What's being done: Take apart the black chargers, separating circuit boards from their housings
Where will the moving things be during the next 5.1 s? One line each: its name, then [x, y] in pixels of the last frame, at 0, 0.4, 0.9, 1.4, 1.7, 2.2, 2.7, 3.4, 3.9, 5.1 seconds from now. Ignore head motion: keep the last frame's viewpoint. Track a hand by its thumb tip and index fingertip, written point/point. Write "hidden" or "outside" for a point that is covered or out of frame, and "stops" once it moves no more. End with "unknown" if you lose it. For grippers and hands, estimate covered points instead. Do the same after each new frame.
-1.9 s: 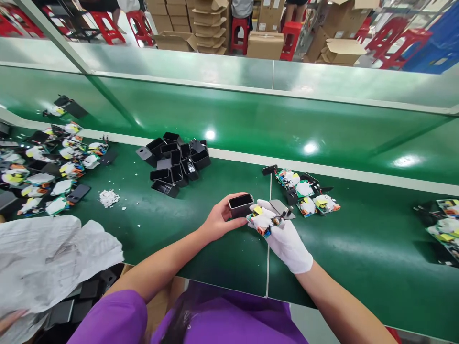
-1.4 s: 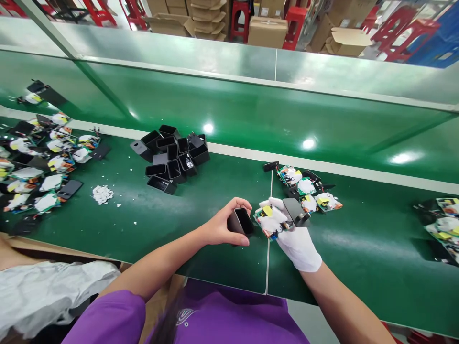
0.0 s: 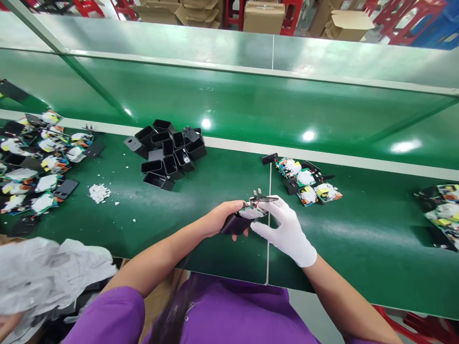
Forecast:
black charger housing: [235, 224] [236, 241] [241, 212] [244, 214] [245, 217] [244, 219] [244, 218] [246, 223] [246, 218] [247, 209]
circuit board with black plug cap: [252, 211] [254, 230] [260, 208] [262, 217] [259, 220] [259, 222] [258, 220] [259, 226] [253, 219] hidden
left hand: [246, 204]/[254, 218] [248, 212]/[261, 248] [253, 231]/[247, 194] [249, 230]/[253, 201] [249, 234]/[257, 204] [246, 235]/[259, 204] [246, 233]/[258, 203] [244, 237]/[261, 207] [249, 232]/[258, 203] [247, 210]/[248, 199]
right hand: [250, 221]/[249, 206] [254, 258]/[244, 213] [252, 221]/[260, 194] [250, 237]/[261, 206] [247, 242]/[258, 207] [248, 240]/[259, 208] [248, 236]/[259, 207] [247, 243]/[260, 211] [241, 239]/[256, 192] [238, 219]/[238, 194]

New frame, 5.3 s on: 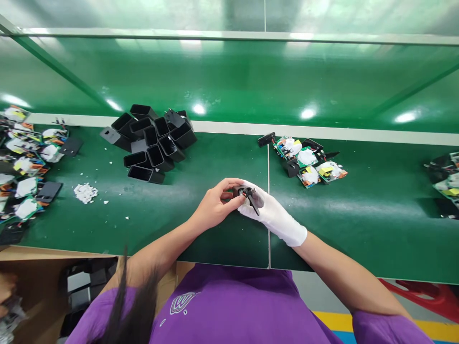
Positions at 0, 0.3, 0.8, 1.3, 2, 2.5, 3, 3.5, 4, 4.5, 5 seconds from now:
black charger housing: [245, 196] [243, 197] [243, 198] [240, 200] [221, 186] [221, 188] [225, 182] [216, 84] [138, 68] stops
circuit board with black plug cap: [288, 147] [288, 147] [288, 147] [288, 147] [288, 147] [288, 147] [288, 147] [288, 147] [288, 147] [279, 165] [233, 189]
left hand: [244, 197]/[244, 186] [244, 197]/[244, 186] [242, 196]/[242, 184] [242, 195]/[245, 184] [220, 182]/[238, 171] [219, 176]/[234, 171] [224, 175]/[221, 161] [210, 159]/[208, 166] [225, 171]/[223, 173] [233, 178]/[235, 173] [226, 185]/[247, 176]
right hand: [235, 205]/[233, 183] [234, 206]/[232, 182] [235, 204]/[235, 174] [237, 203]/[236, 175] [238, 216]/[237, 185] [239, 213]/[238, 188] [224, 185]/[230, 157] [230, 103]/[241, 83] [275, 150]/[278, 141] [267, 171]/[270, 128] [241, 210]/[249, 154]

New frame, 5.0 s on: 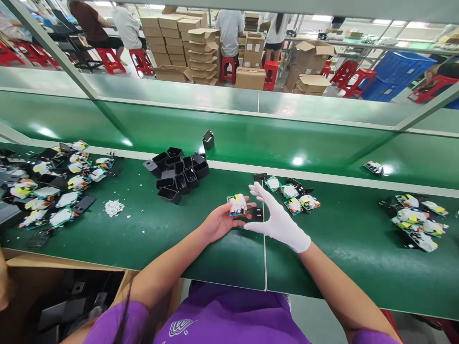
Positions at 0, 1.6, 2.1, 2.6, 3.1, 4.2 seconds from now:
circuit board with black plug cap: [238, 205] [253, 212] [254, 210] stops
black charger housing: [169, 195] [199, 190] [210, 220] [182, 239] [212, 244] [230, 250]
left hand: [233, 203]/[247, 199] [208, 193]/[210, 192] [223, 222]/[215, 200] [209, 239]/[190, 218] [219, 253]/[213, 225] [231, 251]/[230, 231]
right hand: [243, 225]/[249, 183] [250, 212]/[251, 205] unknown

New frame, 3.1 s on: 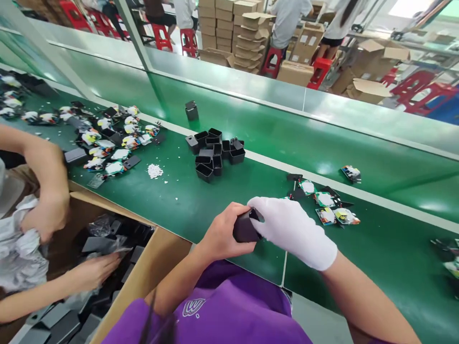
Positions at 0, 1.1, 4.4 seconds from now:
black charger housing: [247, 226] [274, 237] outside
left hand: [247, 237]/[250, 208] [260, 239]/[269, 219] unknown
right hand: [254, 211]/[255, 214] [267, 219]/[272, 225] outside

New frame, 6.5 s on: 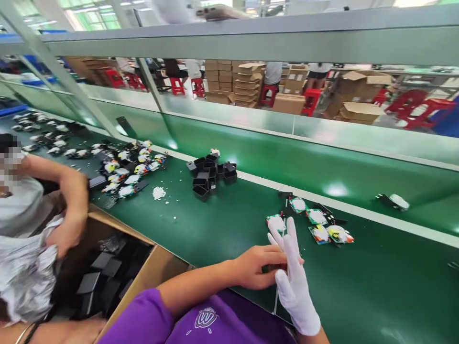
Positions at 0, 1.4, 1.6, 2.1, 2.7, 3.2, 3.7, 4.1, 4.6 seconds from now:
black charger with plug cap: [229, 170] [234, 163] [242, 183] [275, 213] [278, 219] [267, 202] stops
left hand: [286, 275]/[302, 269] [213, 188]/[211, 184] [229, 199]/[228, 186] [272, 236]/[269, 214] [267, 253]/[271, 225] [251, 195]/[269, 216] [245, 197]/[271, 216] [246, 193]/[271, 218] [260, 210]/[266, 210]
right hand: [273, 262]/[276, 228] [233, 173]/[233, 167] [241, 190]/[241, 180] [274, 218]/[273, 197] [272, 224]/[269, 205] [271, 218]/[269, 200] [266, 223]/[264, 202] stops

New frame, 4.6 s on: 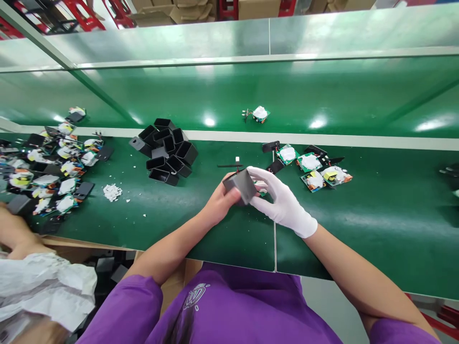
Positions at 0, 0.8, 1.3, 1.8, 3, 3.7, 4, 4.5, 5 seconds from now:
black charger with plug cap: [240, 186] [244, 199] [247, 196] [240, 180] [212, 170] [203, 114] [199, 93] stops
circuit board with black plug cap: [260, 115] [260, 115] [260, 115] [260, 115] [260, 115] [260, 115] [127, 105] [109, 86] [245, 175]
left hand: [238, 187]/[250, 177] [254, 208]/[245, 183] [252, 203]/[247, 180] [243, 189]/[240, 165] [203, 180]/[214, 164] [218, 169]/[223, 155] [221, 172]/[226, 157] [220, 165]/[225, 156] [239, 181]/[237, 165]
right hand: [250, 197]/[245, 170] [253, 202]/[251, 199] [247, 199]/[244, 177] [236, 192]/[234, 163] [211, 181]/[217, 156] [233, 114]/[231, 76] [164, 119]/[159, 109] [156, 105]/[168, 111] [245, 159]/[255, 180]

